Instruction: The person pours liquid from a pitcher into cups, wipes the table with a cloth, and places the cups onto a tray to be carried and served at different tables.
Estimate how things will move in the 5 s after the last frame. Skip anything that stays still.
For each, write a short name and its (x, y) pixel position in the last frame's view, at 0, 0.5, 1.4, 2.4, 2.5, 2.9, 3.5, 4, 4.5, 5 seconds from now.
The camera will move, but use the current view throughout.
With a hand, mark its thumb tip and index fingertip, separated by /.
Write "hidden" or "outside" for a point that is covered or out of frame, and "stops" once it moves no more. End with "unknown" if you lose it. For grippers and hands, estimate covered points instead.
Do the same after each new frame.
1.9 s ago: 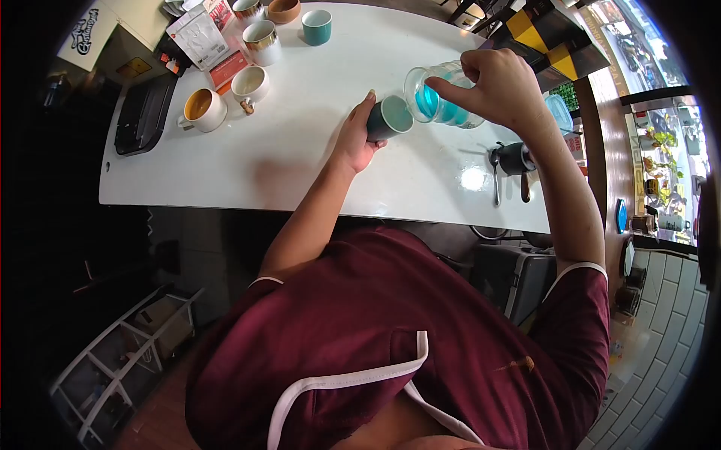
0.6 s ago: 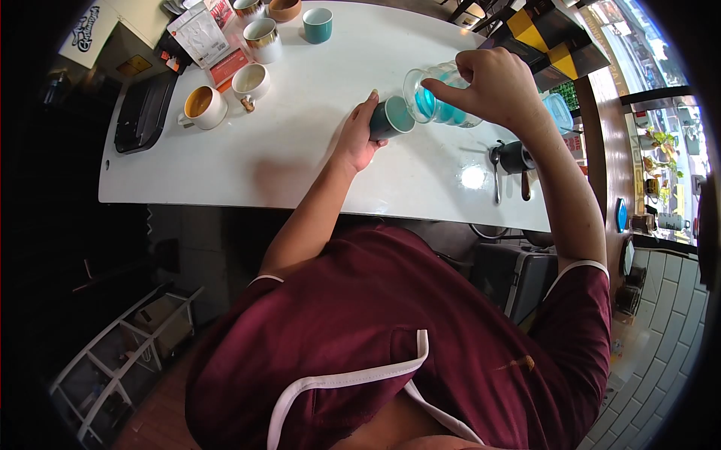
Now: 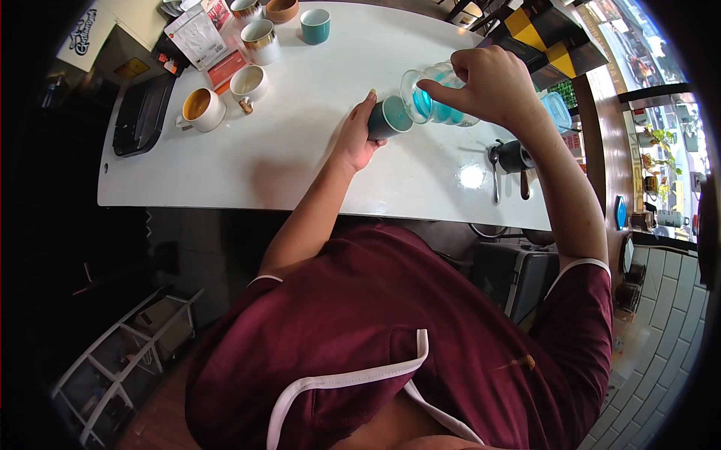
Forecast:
clear glass pitcher: (438, 97) (437, 95) (419, 86) (462, 103) (471, 108) (485, 118) (483, 123) (485, 135) (490, 147) (503, 167)
teal ceramic cup: (390, 118) (390, 116) (382, 111) (382, 117) (378, 116) (361, 115) (313, 84) (307, 64) stops
teal ceramic cup: (315, 27) (315, 27) (315, 27) (315, 27) (315, 27) (315, 27) (315, 27) (315, 27) (315, 27) (320, 13)
left hand: (371, 91)/(381, 102) (371, 89)/(380, 101) (367, 83)/(379, 97) (357, 89)/(390, 103) (354, 94)/(388, 104) (383, 135)/(370, 98) (336, 92)/(312, 73) (330, 69)/(299, 58) (326, 21)/outside (330, 20)/outside
right hand: (429, 86)/(469, 80) (426, 83)/(469, 78) (407, 75)/(458, 73) (483, 80)/(513, 113) (491, 87)/(520, 120) (507, 101)/(533, 130) (507, 107)/(525, 133) (512, 121)/(527, 149) (520, 139)/(531, 168) (533, 163)/(541, 190)

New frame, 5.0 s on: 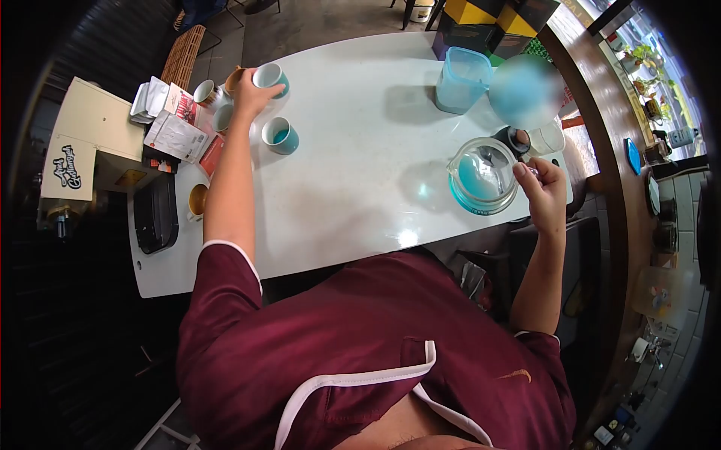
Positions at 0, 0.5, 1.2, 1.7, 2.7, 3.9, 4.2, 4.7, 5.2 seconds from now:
clear glass pitcher: (483, 177) (479, 151) (416, 106) (381, 110) (371, 123) (377, 127) stops
teal ceramic cup: (270, 81) (272, 114) (345, 158) (346, 151) (355, 150) (366, 150) (366, 151) (369, 151) (373, 150)
left hand: (282, 84)/(261, 68) (281, 116)/(262, 83) (311, 154)/(340, 146) (309, 142)/(343, 144) (320, 142)/(353, 141) (331, 141)/(367, 142) (332, 142)/(365, 142) (336, 141)/(365, 143) (338, 139)/(370, 141)
right hand: (511, 161)/(530, 185) (509, 126)/(527, 149) (416, 77)/(468, 75) (371, 98)/(417, 70) (348, 113)/(404, 79) (354, 120)/(404, 83) (356, 124)/(407, 88) (354, 127)/(402, 91) (357, 124)/(400, 90)

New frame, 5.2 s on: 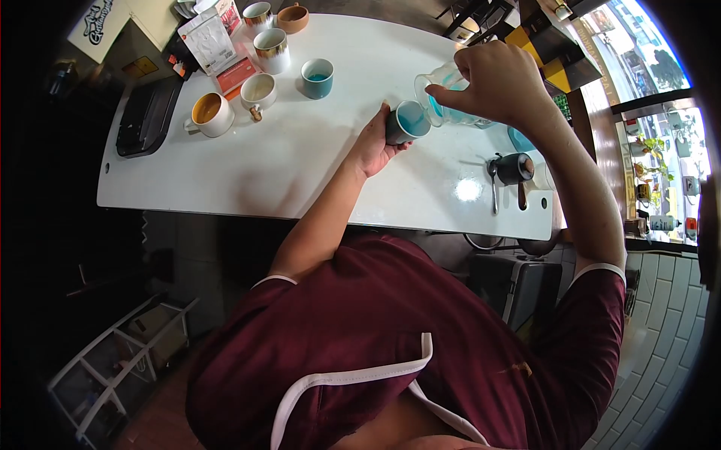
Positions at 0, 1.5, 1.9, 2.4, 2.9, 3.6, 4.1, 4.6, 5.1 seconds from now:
clear glass pitcher: (449, 98) (425, 62) (374, 45) (335, 41) (326, 40) (323, 40) (365, 29) (372, 36) (386, 22)
teal ceramic cup: (408, 123) (305, 139) (251, 136) (236, 130) (234, 131) (239, 133) (263, 123) (337, 101) (362, 89)
left hand: (381, 99)/(408, 115) (274, 127)/(313, 124) (224, 125)/(256, 119) (214, 118)/(244, 114) (211, 120)/(240, 117) (214, 123)/(246, 119) (238, 110)/(270, 111) (309, 82)/(343, 91) (335, 69)/(369, 81)
right hand: (434, 85)/(481, 77) (430, 38)/(466, 47) (369, 24)/(407, 27) (323, 33)/(361, 24) (313, 36)/(347, 23) (310, 35)/(344, 21) (358, 10)/(402, 9) (374, 45)/(419, 26) (387, 48)/(420, 20)

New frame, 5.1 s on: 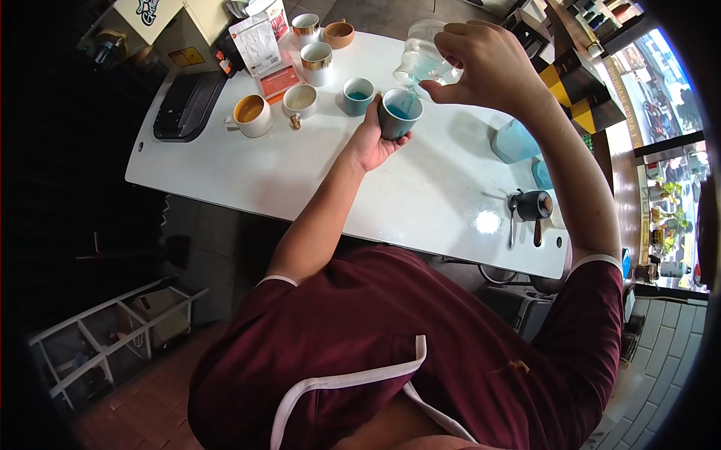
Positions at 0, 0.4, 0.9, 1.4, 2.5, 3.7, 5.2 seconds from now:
clear glass pitcher: (428, 56) (444, 55) (464, 62) (486, 69) (514, 143) (484, 135) (479, 134)
teal ceramic cup: (399, 114) (417, 115) (432, 115) (443, 122) (428, 123) (347, 134) (343, 124)
left hand: (376, 92)/(406, 106) (396, 92)/(424, 108) (412, 90)/(439, 108) (426, 94)/(450, 118) (407, 100)/(435, 120) (365, 146)/(350, 123) (387, 165)/(372, 159)
right hand: (426, 80)/(459, 58) (445, 79)/(477, 59) (463, 88)/(495, 73) (488, 97)/(522, 87) (550, 150)/(538, 175) (498, 144)/(485, 157) (498, 235)/(497, 238)

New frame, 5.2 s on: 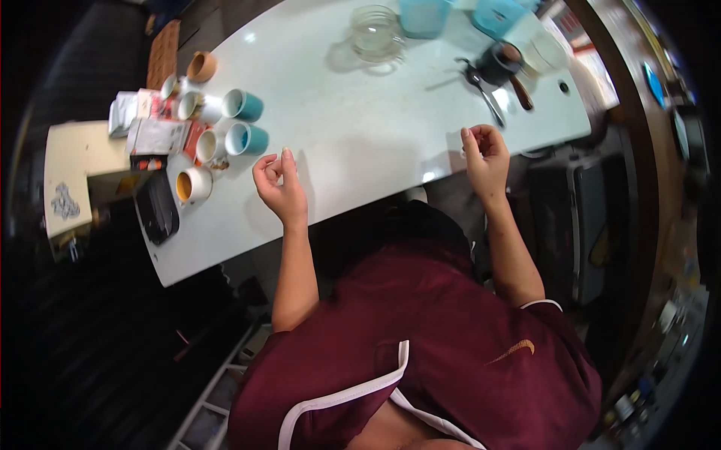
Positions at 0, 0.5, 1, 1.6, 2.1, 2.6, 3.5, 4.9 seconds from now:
olive green cloth with black trim: hidden hidden (604, 234) (498, 166) (411, 94) (435, 107) (367, 128) (433, 131)
left hand: (289, 150)/(276, 154) (465, 179)/(458, 160) (557, 207)/(555, 201) (390, 197)/(387, 192) (243, 197)/(244, 194) (251, 186)/(253, 184) (228, 239)/(233, 235) (227, 234)/(232, 231)
right hand: (465, 129)/(468, 132) (583, 255)/(586, 256) (607, 241)/(620, 242) (509, 171)/(518, 159) (417, 94)/(424, 72) (436, 108)/(447, 91) (363, 132)/(365, 107) (431, 133)/(440, 114)

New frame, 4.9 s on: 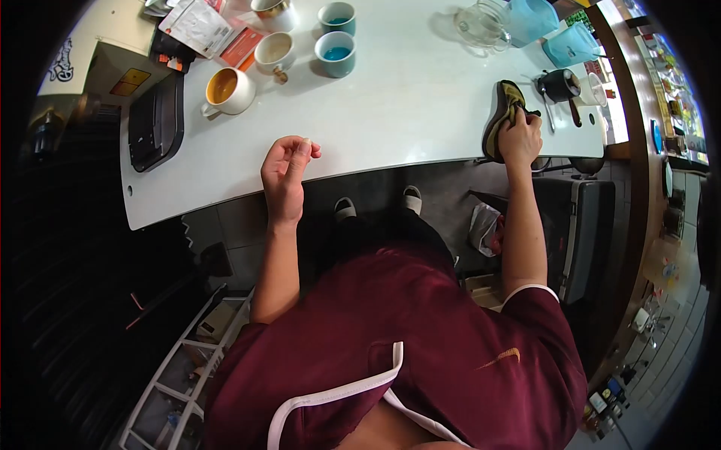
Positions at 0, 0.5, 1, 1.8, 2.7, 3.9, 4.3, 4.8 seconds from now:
olive green cloth with black trim: (507, 117) (420, 97) (488, 87) (482, 85) (514, 94) (523, 162) (560, 239) hidden
left hand: (304, 141)/(309, 141) (365, 164)/(366, 162) (348, 137)/(352, 138) (285, 133)/(289, 132) (297, 158)/(301, 156) unknown
right hand: (506, 118)/(517, 106) (419, 94)/(417, 83) (488, 84)/(491, 70) (483, 83)/(485, 71) (522, 91)/(524, 89) (526, 166)/(533, 152) (575, 241)/(579, 241) (596, 246)/(590, 247)

